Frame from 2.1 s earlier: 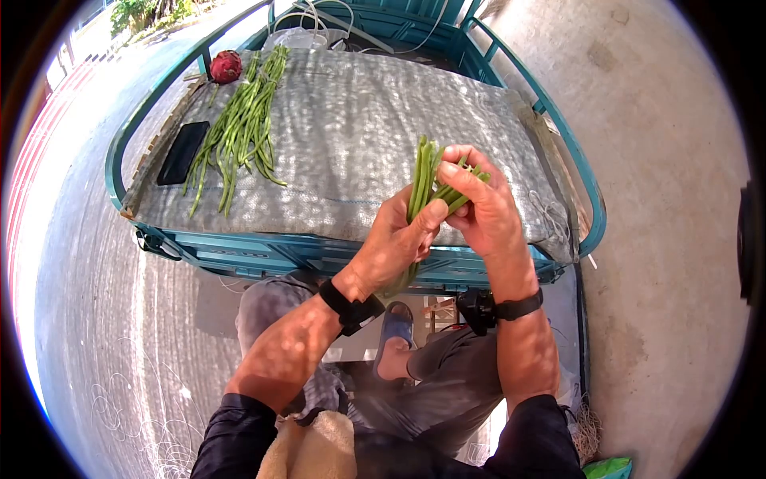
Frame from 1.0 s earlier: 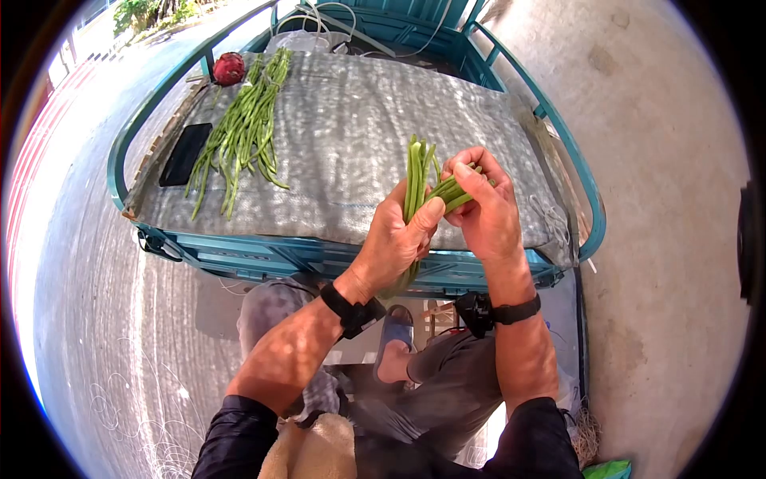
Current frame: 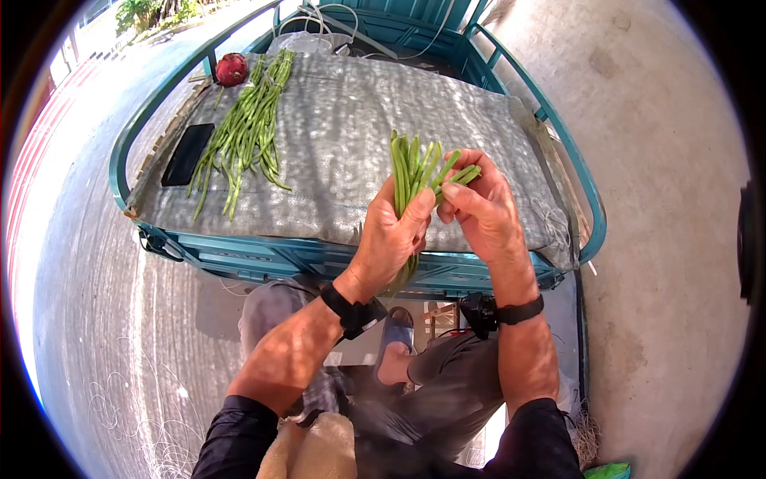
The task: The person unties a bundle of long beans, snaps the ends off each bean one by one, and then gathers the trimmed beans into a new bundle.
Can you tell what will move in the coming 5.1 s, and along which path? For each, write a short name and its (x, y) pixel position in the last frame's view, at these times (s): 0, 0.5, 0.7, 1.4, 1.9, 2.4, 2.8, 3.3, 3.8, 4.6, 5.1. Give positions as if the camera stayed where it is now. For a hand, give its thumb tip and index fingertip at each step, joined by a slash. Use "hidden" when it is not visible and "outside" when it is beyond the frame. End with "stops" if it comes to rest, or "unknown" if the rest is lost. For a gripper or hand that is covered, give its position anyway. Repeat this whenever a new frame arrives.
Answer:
bunch of green long beans: (412, 204) (418, 206) (426, 209) (437, 210) (444, 210) (449, 210) (455, 212) (457, 218) stops
left hand: (430, 188)/(432, 185) (440, 194)/(442, 183) (449, 202)/(450, 187) (455, 200)/(460, 191) (461, 199)/(467, 189) (466, 201)/(472, 199) (477, 203)/(479, 192) (463, 193)/(477, 202) (462, 191)/(478, 201) (454, 195)/(468, 206) (455, 198)/(468, 212)
right hand: (453, 186)/(453, 162) (460, 185)/(452, 168) (456, 181)/(454, 175) (474, 178)/(468, 171) (480, 183)/(467, 160) (482, 179)/(475, 165) (479, 180)/(479, 180) (483, 177)/(481, 179) (477, 180)/(475, 171) (472, 181)/(473, 177) (466, 175)/(456, 171)

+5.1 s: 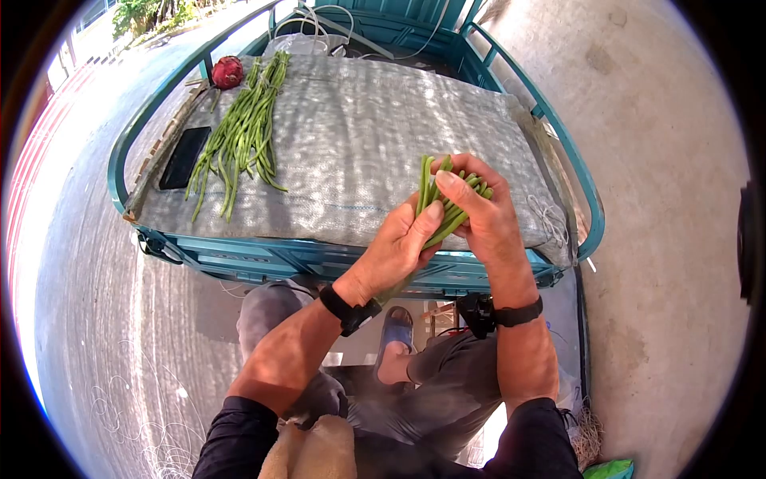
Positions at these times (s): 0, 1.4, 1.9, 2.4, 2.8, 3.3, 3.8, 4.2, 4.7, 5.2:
bunch of green long beans: (436, 223) (417, 226) (411, 223) (392, 210) (392, 212) (387, 214) (389, 211) (394, 217) (405, 237) (406, 238)
left hand: (436, 199)/(452, 213) (440, 243)/(434, 204) (432, 242)/(436, 209) (409, 216)/(399, 187) (412, 215)/(412, 195) (411, 200)/(410, 221) (404, 195)/(413, 223) (415, 208)/(429, 230) (431, 232)/(424, 255) (436, 240)/(422, 258)
right hand: (446, 176)/(437, 173) (415, 200)/(412, 184) (424, 177)/(423, 168) (425, 175)/(425, 170) (427, 183)/(429, 168) (436, 171)/(438, 154) (422, 183)/(413, 184) (429, 190)/(422, 184) (433, 215)/(416, 173) (410, 195)/(430, 197)

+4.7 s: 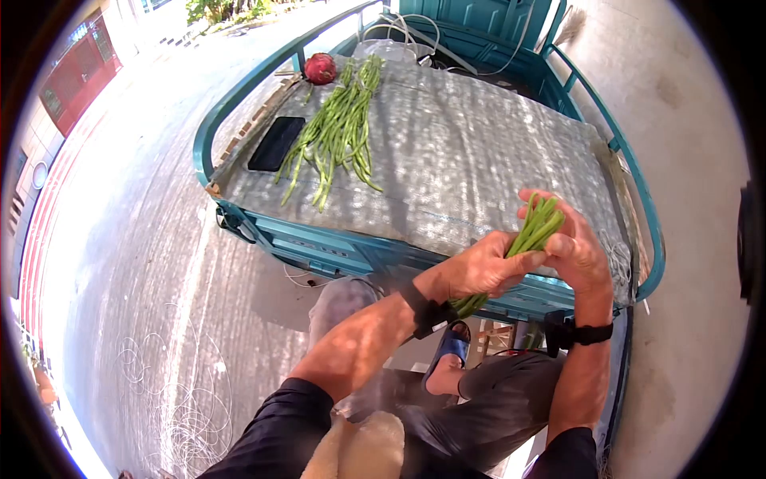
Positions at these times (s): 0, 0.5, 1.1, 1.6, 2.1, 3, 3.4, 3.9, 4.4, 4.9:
bunch of green long beans: (517, 254) (518, 256) (514, 264) (507, 262) (511, 268) (520, 274) (518, 267) (513, 255) (509, 254) (502, 275)
left hand: (542, 253)/(528, 274) (545, 261)/(527, 277) (531, 217)/(544, 250) (526, 271)/(531, 252) (535, 276)/(535, 264) (544, 291)/(542, 288) (548, 281)/(538, 286) (523, 264)/(544, 244) (532, 267)/(522, 267) (540, 250)/(532, 281)
right hand: (551, 237)/(530, 196) (531, 216)/(544, 221) (539, 206)/(547, 216) (517, 221)/(531, 222) (520, 228)/(534, 229) (523, 253)/(541, 245) (524, 245)/(540, 241) (512, 229)/(533, 229) (515, 224)/(532, 227) (525, 225)/(532, 228)

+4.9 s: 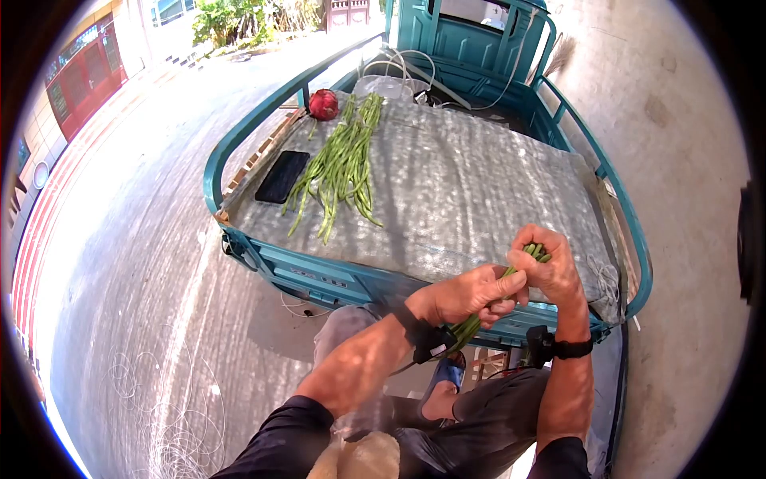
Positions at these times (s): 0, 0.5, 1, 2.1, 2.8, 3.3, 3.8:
bunch of green long beans: (492, 299) (495, 289) (489, 302) (458, 273) (443, 263) (438, 273) (437, 274)
left hand: (525, 275)/(519, 303) (524, 276)/(509, 296) (527, 273)/(521, 301) (448, 204)/(460, 222) (401, 183)/(412, 198) (374, 171)/(387, 183) (355, 165)/(372, 177)
right hand: (512, 254)/(518, 256) (507, 252)/(517, 255) (513, 253)/(520, 257) (515, 229)/(500, 240) (462, 251)/(442, 270) (459, 268)/(434, 289) (470, 273)/(445, 300)

